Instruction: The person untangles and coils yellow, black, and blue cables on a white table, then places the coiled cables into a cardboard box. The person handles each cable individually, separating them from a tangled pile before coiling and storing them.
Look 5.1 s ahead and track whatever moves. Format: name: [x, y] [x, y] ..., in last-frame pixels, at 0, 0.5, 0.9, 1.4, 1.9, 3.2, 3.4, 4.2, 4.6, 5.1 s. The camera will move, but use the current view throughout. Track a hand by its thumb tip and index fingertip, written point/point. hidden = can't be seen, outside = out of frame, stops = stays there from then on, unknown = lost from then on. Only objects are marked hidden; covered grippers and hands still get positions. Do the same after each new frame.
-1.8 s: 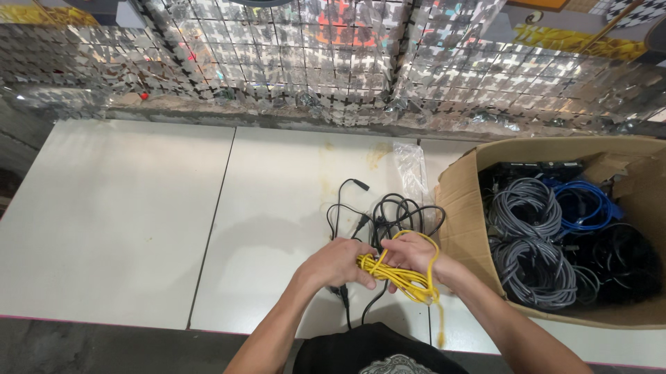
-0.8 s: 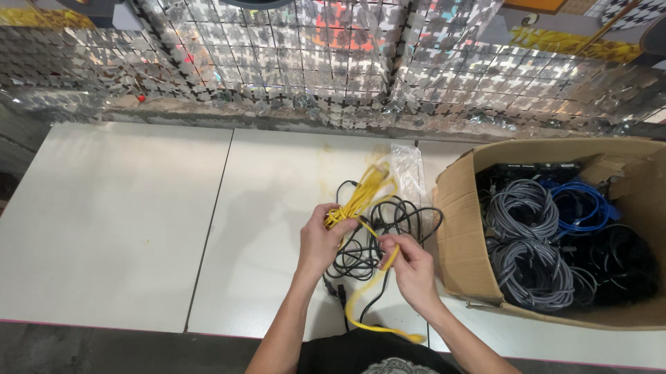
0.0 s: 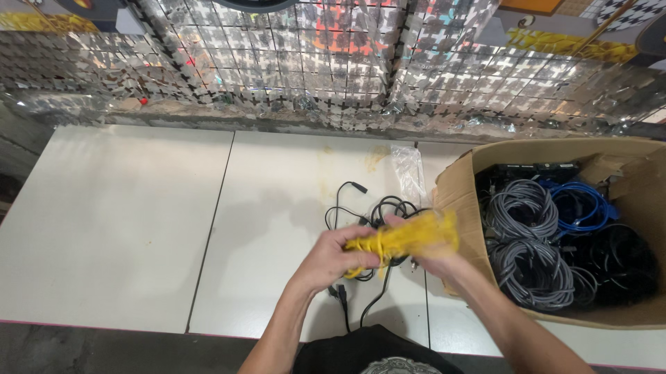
yellow network cable: [395, 242] [366, 231] [396, 272] [347, 196] [399, 261] [398, 260] [383, 231] [391, 297] [357, 232] [362, 229]
left hand: [378, 262]/[378, 240] [353, 248]/[348, 228] [376, 291]/[375, 265] [338, 219]/[332, 204] [374, 269]/[381, 262] [374, 277]/[376, 255] [368, 253]/[360, 232] [363, 310]/[367, 284] [344, 257]/[340, 241] [348, 250]/[351, 244]
right hand: [391, 222]/[385, 227] [394, 262]/[378, 252] [403, 209]/[408, 202] [377, 252]/[381, 224] [378, 229]/[368, 221] [391, 239]/[380, 231] [392, 232]/[385, 240] [396, 234]/[394, 246] [391, 242]/[396, 239] [392, 246]/[396, 235]

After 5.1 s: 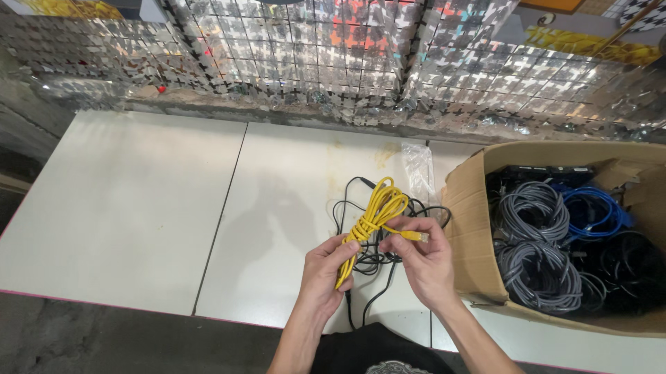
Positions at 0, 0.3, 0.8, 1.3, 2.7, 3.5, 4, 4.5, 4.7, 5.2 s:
yellow network cable: [370, 222] [365, 216] [381, 228] [391, 229] [436, 238] [468, 224] [478, 221] [504, 218] [501, 225] [501, 225]
left hand: [356, 242]/[358, 238] [350, 236]/[357, 234] [369, 249]/[365, 234] [386, 257]/[378, 243] [422, 250]/[434, 248] [467, 245]/[466, 247] [444, 260]/[441, 262] [379, 257]/[377, 258] [394, 265]/[382, 257] [359, 328]/[351, 320]
right hand: [399, 241]/[404, 230] [401, 240]/[390, 224] [400, 231]/[402, 232] [408, 223]/[412, 211] [434, 259]/[432, 246] [486, 239]/[488, 236] [502, 229]/[506, 220] [524, 222]/[523, 217] [479, 251]/[474, 242] [410, 238]/[406, 241]

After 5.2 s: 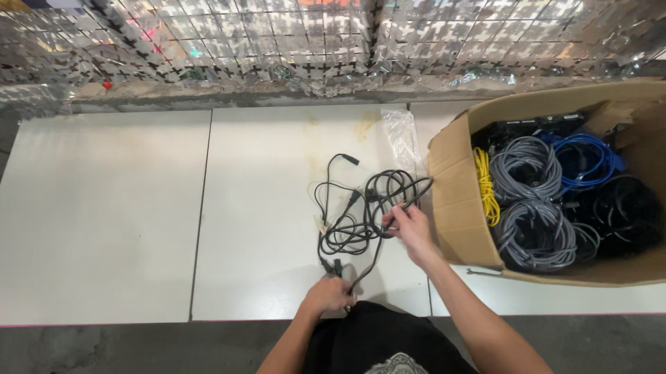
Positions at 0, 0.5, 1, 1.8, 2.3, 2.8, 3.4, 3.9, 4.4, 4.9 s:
thick black power cord: [393, 197] [407, 208] [413, 202] [382, 197] [371, 176] [393, 192] [374, 168] [358, 165] [350, 190] [352, 205]
thin black power cable: [341, 234] [335, 216] [307, 189] stops
left hand: [355, 303]/[347, 296] [306, 242]/[311, 246] [365, 219]/[358, 216] [369, 192]/[376, 193] [348, 168]/[357, 166] [372, 174]/[378, 189] [279, 121]/[284, 125] [263, 105]/[275, 101] [272, 145]/[276, 166] [301, 196]/[302, 212]
right hand: [396, 208]/[392, 211] [433, 204]/[426, 196] [458, 192]/[442, 182] [419, 246]/[424, 266] [392, 215]/[393, 217] [408, 200]/[406, 196] [417, 220]/[417, 222] [393, 234]/[402, 221] [399, 217]/[402, 223] [389, 189]/[389, 185]

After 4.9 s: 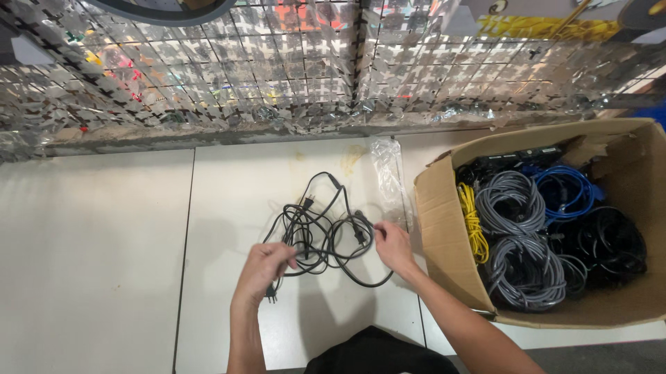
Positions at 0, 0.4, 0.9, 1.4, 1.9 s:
thick black power cord: [343, 247] [337, 259] [346, 245] [347, 226] [370, 220]
left hand: [291, 249]/[293, 265] [280, 305]/[284, 304] [313, 221]/[313, 223] [326, 217]/[338, 218] [369, 279]/[358, 266]
right hand: [379, 231]/[378, 226] [354, 234]/[358, 223] [363, 225]/[366, 214] [359, 204]/[359, 200] [420, 190]/[415, 203]

